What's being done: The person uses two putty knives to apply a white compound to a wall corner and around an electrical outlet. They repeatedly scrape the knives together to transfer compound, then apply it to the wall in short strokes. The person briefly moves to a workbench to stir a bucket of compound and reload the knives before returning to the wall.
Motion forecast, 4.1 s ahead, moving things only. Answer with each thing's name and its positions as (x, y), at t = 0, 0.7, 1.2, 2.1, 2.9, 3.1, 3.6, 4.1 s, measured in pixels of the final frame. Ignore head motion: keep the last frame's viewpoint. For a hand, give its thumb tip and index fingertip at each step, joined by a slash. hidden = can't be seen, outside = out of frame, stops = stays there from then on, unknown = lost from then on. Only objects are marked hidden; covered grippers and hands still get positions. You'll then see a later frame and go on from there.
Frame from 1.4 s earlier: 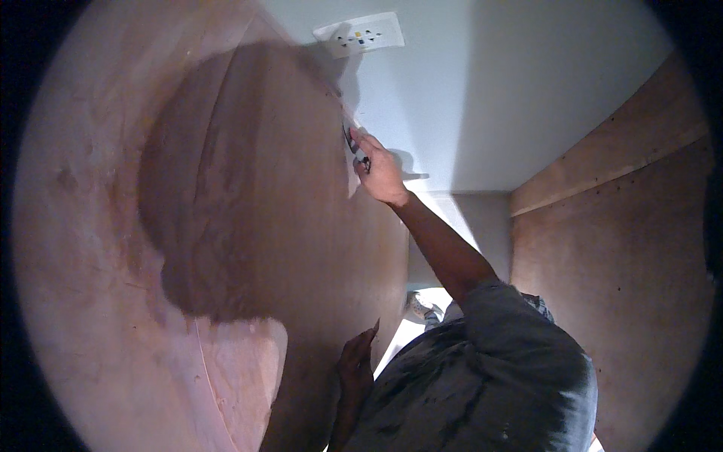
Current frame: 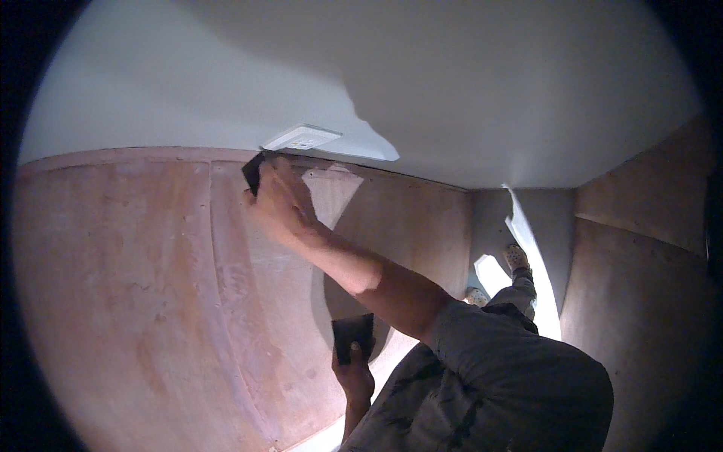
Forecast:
flat metal putty knife: (258, 169) (321, 281) (358, 264) (362, 188) (332, 177) (330, 176) (330, 194) (348, 295)
dark metal putty knife: (352, 337) (304, 314) (300, 320) (360, 343) (359, 344) (363, 342) (360, 338) (326, 307)
left hand: (356, 343)/(350, 331) (296, 325)/(298, 305) (307, 332)/(286, 313) (360, 354)/(356, 337) (360, 354)/(355, 338) (360, 353)/(358, 337) (360, 345)/(356, 335) (312, 311)/(322, 295)
right hand: (251, 191)/(263, 172) (336, 292)/(312, 267) (366, 276)/(345, 249) (363, 198)/(363, 184) (320, 190)/(330, 169) (321, 189)/(327, 169) (330, 205)/(331, 189) (368, 309)/(337, 289)

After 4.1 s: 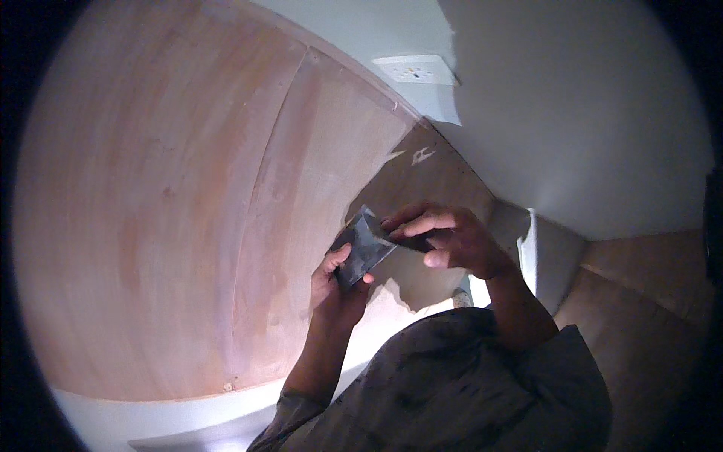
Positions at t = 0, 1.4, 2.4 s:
flat metal putty knife: (409, 241) (397, 123) (389, 121)
dark metal putty knife: (360, 246) (365, 297) (360, 299)
left hand: (345, 244)/(360, 232) (357, 316)/(364, 306) (351, 317)/(356, 308)
right hand: (427, 263)/(396, 229) (371, 132)/(396, 111) (375, 133)/(387, 113)

